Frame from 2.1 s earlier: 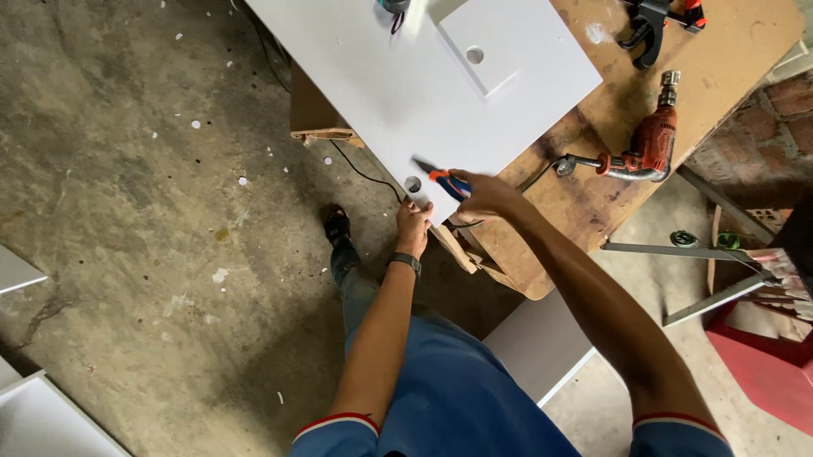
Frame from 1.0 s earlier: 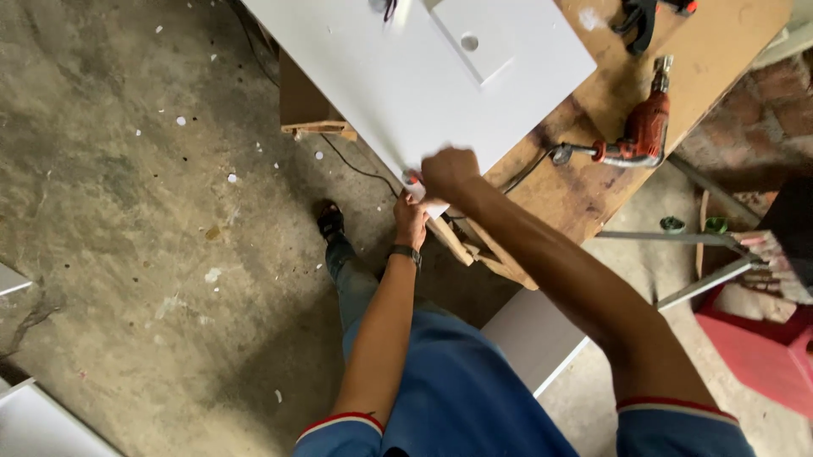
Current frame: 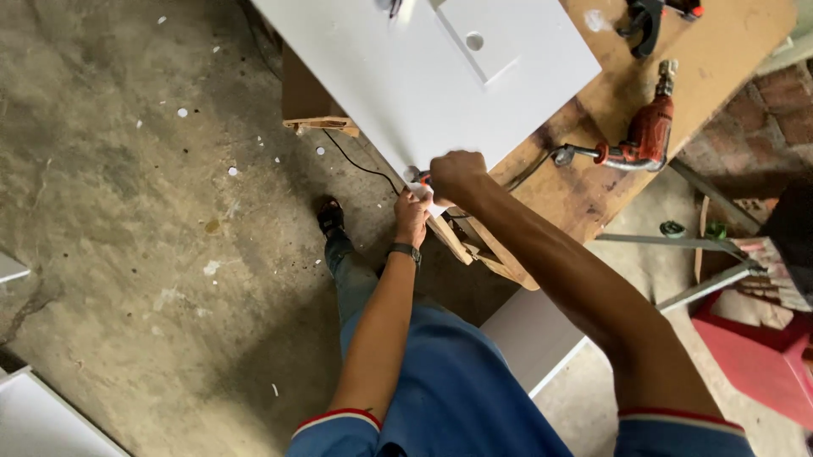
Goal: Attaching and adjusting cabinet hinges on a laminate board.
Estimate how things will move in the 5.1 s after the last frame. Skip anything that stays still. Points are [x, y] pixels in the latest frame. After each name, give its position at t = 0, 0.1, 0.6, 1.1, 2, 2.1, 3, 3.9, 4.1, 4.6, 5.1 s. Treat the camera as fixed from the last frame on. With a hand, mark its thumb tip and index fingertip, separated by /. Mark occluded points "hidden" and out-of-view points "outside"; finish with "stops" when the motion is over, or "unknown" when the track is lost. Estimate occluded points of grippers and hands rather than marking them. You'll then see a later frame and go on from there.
orange and blue handled pliers: [426, 178] [423, 180] [422, 175] [416, 177] [452, 147] [434, 148] [384, 30] [389, 42] [399, 41] outside outside
left hand: [430, 195]/[422, 182] [429, 197]/[422, 185] [428, 197]/[423, 190] [428, 200]/[422, 186] [359, 182]/[362, 178] [302, 160]/[309, 162] outside outside outside outside outside
right hand: [446, 196]/[447, 189] [442, 189]/[447, 183] [442, 185]/[451, 188] [430, 200]/[439, 188] [440, 186]/[467, 153] [426, 186]/[452, 157] [363, 53]/[395, 34] [367, 58]/[382, 68] [384, 57]/[390, 73] outside outside

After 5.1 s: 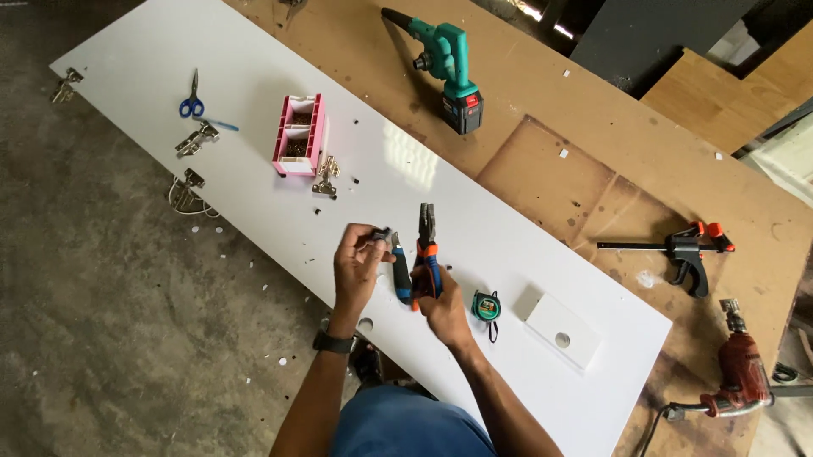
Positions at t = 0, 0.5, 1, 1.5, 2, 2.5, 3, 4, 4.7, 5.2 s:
orange and blue handled pliers: [428, 253] [416, 268] [407, 266] [396, 270] [402, 269] [393, 262] [396, 264] [404, 258] [396, 257] [389, 258]
small black plastic piece: [381, 235] [398, 244] [385, 240] [375, 248] [381, 240] [372, 236] [379, 235] [373, 240] stops
left hand: [381, 240]/[379, 233] [401, 250]/[399, 235] [382, 245]/[384, 238] [368, 250]/[374, 235] [377, 244]/[381, 232] [368, 238]/[373, 225] [377, 236]/[384, 234] [374, 243]/[375, 237] [376, 235]/[380, 233] [368, 237]/[372, 241]
right hand: [427, 302]/[416, 275] [428, 314]/[417, 291] [424, 311]/[416, 275] [413, 303]/[407, 273] [419, 314]/[416, 248] [409, 302]/[406, 246] [403, 298]/[405, 267] [405, 300]/[398, 267] [413, 294]/[409, 244] [399, 300]/[408, 253]

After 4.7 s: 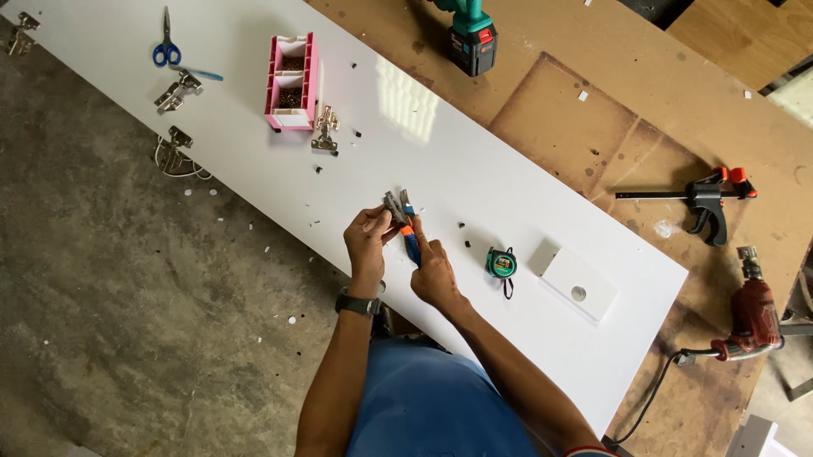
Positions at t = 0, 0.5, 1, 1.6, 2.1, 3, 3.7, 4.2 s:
orange and blue handled pliers: [406, 232] [399, 233] [402, 234] [398, 236] [394, 236] [396, 237] [457, 238] [460, 238]
small black plastic piece: [390, 217] [385, 218] [385, 219] [386, 216] [378, 219] [375, 221] [370, 230] [376, 229]
left hand: [386, 211]/[388, 208] [375, 213]/[380, 217] [379, 215]/[382, 213] [382, 215]/[385, 210] [373, 214]/[377, 212] [367, 218]/[370, 216] [359, 227]/[366, 218] [369, 220]/[371, 229]
right hand: [426, 271]/[420, 218] [411, 277]/[419, 227] [414, 265]/[415, 227] [414, 279]/[416, 225] [408, 280]/[406, 224] [409, 271]/[410, 231] [440, 261]/[469, 246] [442, 258]/[473, 241]

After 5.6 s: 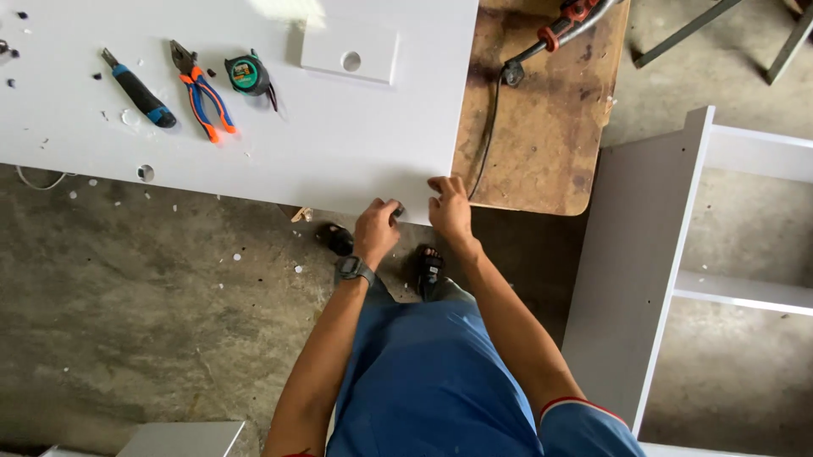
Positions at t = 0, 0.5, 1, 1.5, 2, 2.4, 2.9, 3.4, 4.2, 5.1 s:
orange and blue handled pliers: [198, 86] [198, 86] [198, 86] [198, 86] [198, 86] [198, 86] [247, 143] [398, 233] [366, 235] [391, 227]
left hand: [391, 215]/[398, 202] [390, 215]/[387, 204] [392, 218]/[386, 208] [389, 209]/[363, 182] [379, 212]/[373, 207] [369, 210]/[365, 189] [357, 226]/[357, 188] [342, 205]/[371, 182] [354, 208]/[376, 190] [357, 211]/[378, 196]
right hand: [433, 199]/[432, 181] [437, 203]/[432, 181] [433, 205]/[429, 182] [436, 204]/[430, 184] [400, 184]/[402, 163] [210, 144]/[230, 85] [262, 192]/[263, 178] [375, 276]/[410, 236] [354, 264]/[386, 235] [383, 255]/[387, 241]

